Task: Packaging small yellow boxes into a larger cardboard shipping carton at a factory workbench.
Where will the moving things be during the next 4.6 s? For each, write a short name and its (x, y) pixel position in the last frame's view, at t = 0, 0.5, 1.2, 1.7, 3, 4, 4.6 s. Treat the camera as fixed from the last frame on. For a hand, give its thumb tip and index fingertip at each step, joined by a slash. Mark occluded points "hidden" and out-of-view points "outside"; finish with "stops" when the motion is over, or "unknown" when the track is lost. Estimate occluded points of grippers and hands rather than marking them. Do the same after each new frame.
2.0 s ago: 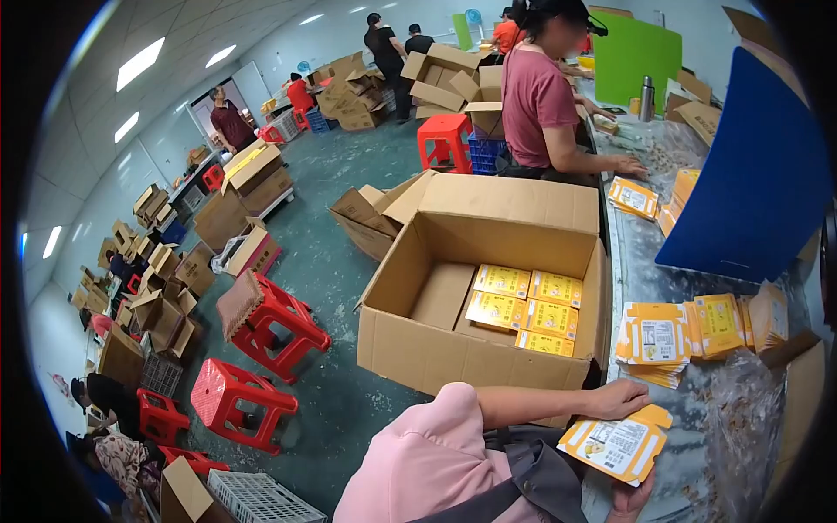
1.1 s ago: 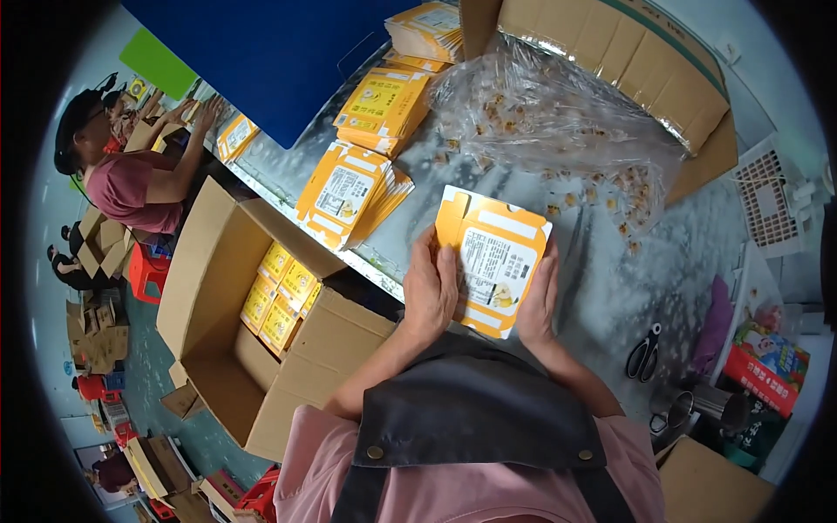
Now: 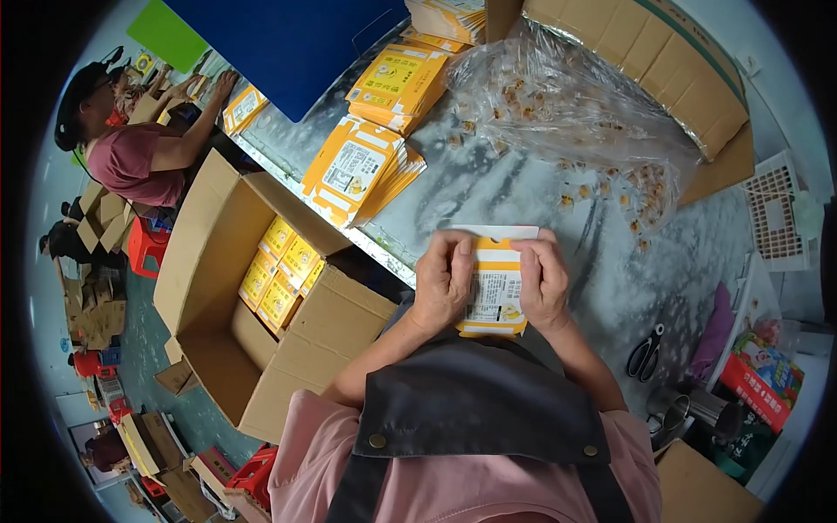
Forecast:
yellow printed candy box: (494, 280) (497, 270) (495, 273) (497, 267) (447, 257) (446, 256) (457, 247)
bunch of wrapped candies: hidden hidden hidden hidden (536, 204) (526, 227) (537, 256)
left hand: (457, 236)/(466, 251) (492, 252)/(459, 206) (491, 266)/(480, 247) (490, 264)/(463, 226) (439, 298)/(438, 224) (445, 298)/(434, 228) (445, 285)/(452, 213)
right hand: (533, 245)/(521, 243) (517, 233)/(541, 200) (503, 269)/(517, 251) (500, 275)/(535, 223) (574, 217)/(580, 192) (517, 213)/(524, 188) (538, 294)/(558, 227)

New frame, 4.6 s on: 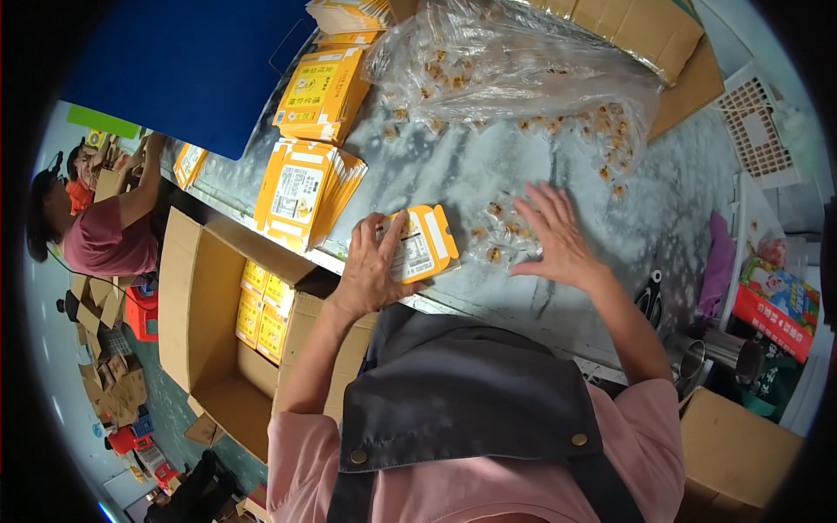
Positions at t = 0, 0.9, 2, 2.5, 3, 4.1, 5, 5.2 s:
yellow printed candy box: (417, 245) (438, 243) (420, 248) (416, 249) (424, 246) (480, 231) (464, 264) (463, 265)
bunch of wrapped candies: (505, 233) (497, 226) (461, 215) (455, 222) (480, 260) hidden hidden hidden
left hand: (417, 286)/(403, 212) (433, 284)/(440, 208) (428, 287)/(405, 219) (426, 287)/(402, 219) (431, 286)/(412, 215) (467, 241)/(433, 190) (433, 245)/(427, 247) (439, 249)/(430, 259)
right hand: (516, 271)/(520, 197) (516, 253)/(520, 217) (477, 211)/(471, 195) (460, 210)/(447, 197) (518, 270)/(520, 241) (526, 208)/(519, 173) (497, 230)/(486, 231) (484, 236)/(482, 242)

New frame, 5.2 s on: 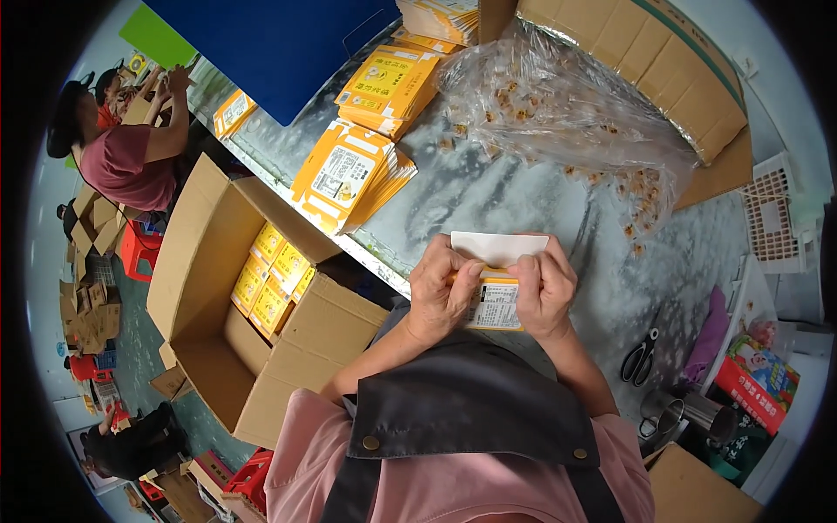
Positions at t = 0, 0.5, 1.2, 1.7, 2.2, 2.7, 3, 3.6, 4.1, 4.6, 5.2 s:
yellow printed candy box: (497, 282) (476, 276) (424, 274) (378, 248) (238, 286) (261, 317) (273, 351) (275, 366) (273, 373) (299, 330) (301, 330)
left hand: (479, 263)/(468, 270) (473, 287)/(404, 225) (416, 286)/(381, 254) (339, 258)/(343, 224) (276, 297)/(241, 260) (283, 330)/(246, 308) (273, 341)/(265, 358) (282, 384)/(275, 341) (291, 384)/(271, 345) (315, 346)/(296, 308) (310, 346)/(300, 318)
right hand: (524, 261)/(519, 266) (501, 285)/(545, 224) (450, 278)/(470, 225) (416, 223)/(405, 222) (323, 273)/(319, 250) (339, 272)/(337, 261) (340, 274)/(337, 264) (341, 269)/(339, 264) (345, 267)/(345, 266) (337, 268)/(337, 268) (348, 273)/(347, 265)

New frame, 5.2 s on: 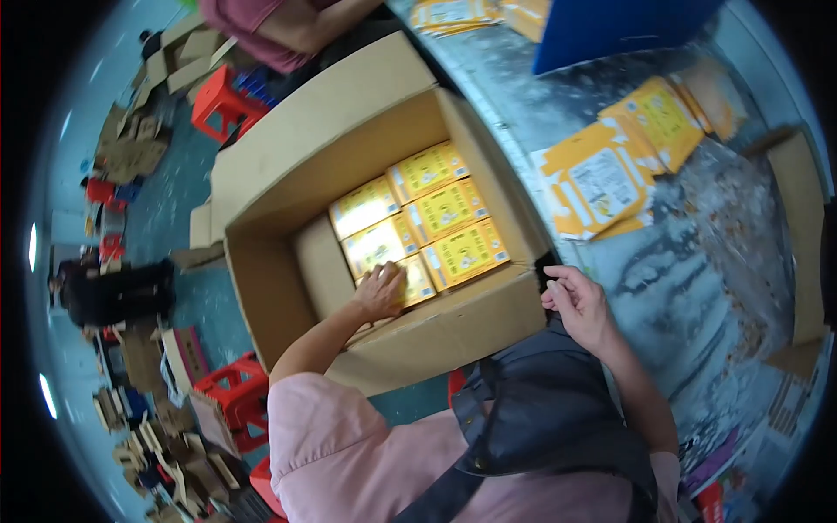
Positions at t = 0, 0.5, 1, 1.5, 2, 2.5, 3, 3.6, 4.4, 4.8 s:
yellow printed candy box: (399, 285) (430, 279) stops
yellow printed candy box: (596, 182) (596, 182) (596, 181) (599, 180) (682, 289) (694, 351) (701, 366) (689, 371) (699, 367) (683, 330)
left hand: (398, 304)/(404, 270) (515, 170)/(508, 137) (573, 153)/(564, 131) (576, 145)/(565, 131) (653, 261)/(643, 250) (689, 328)/(687, 289) (688, 348)/(695, 310) (684, 331)/(677, 331) (682, 356)/(694, 302) (661, 311)/(653, 264)
right hand: (552, 283)/(549, 272) (620, 210)/(616, 208) (605, 205)/(603, 199) (612, 198)/(613, 191) (690, 301)/(694, 283) (707, 354)/(708, 327) (720, 364)/(729, 336) (718, 355)/(713, 342) (715, 353)/(736, 329) (697, 336)/(705, 311)

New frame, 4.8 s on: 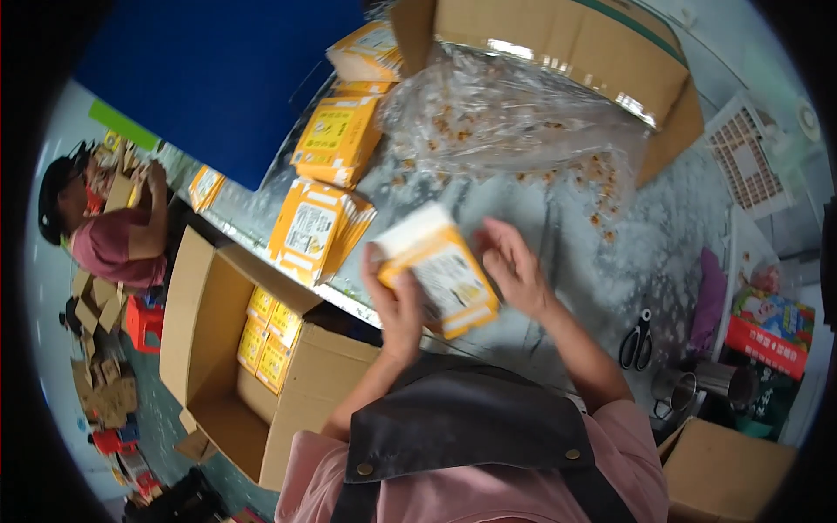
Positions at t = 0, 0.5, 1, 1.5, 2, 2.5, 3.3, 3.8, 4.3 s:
yellow printed candy box: (435, 272) (436, 270) (420, 291) (414, 299) (414, 298) (418, 300) (470, 293) (467, 294) (462, 263)
bunch of wrapped candies: hidden hidden (497, 255) (497, 255) (491, 253) (483, 264) (513, 296) hidden hidden
left hand: (403, 276)/(364, 252) (425, 303)/(413, 244) (421, 330)/(410, 264) (425, 335)/(401, 274) (427, 333)/(401, 272) (427, 334)/(405, 273) (462, 334)/(486, 267) (463, 330)/(476, 263) (482, 300)/(425, 243)
right hand: (485, 255)/(489, 223) (550, 183)/(566, 165) (587, 256)/(589, 240) (541, 297)/(549, 274) (506, 290)/(516, 259) (479, 274)/(475, 245) (511, 325)/(526, 266) (509, 295)/(501, 283) (499, 285)/(520, 247)

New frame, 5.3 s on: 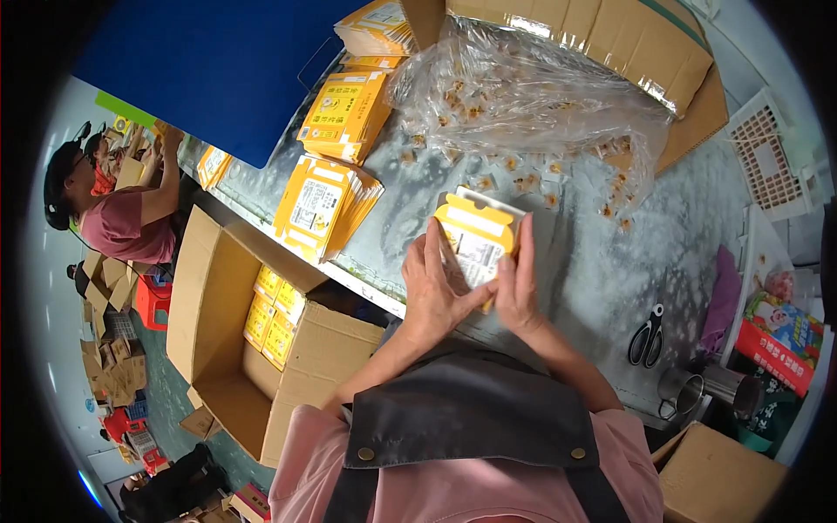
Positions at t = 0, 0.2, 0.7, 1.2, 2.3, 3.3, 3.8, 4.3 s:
yellow printed candy box: (477, 245) (480, 252) (471, 275) (467, 288) (347, 308) (235, 372) (247, 360) (237, 364)
left hand: (481, 275)/(423, 221) (467, 252)/(437, 208) (444, 258)/(453, 262) (455, 264)/(449, 272) (367, 321)/(342, 273) (265, 377)/(230, 354) (267, 366)/(250, 347) (260, 261)/(245, 245)
right hand: (505, 257)/(526, 218) (523, 241)/(526, 205) (526, 249)/(511, 242) (511, 259)/(499, 261) (396, 269)/(382, 289) (310, 319)/(315, 333) (310, 322)/(319, 333) (353, 223)/(358, 225)

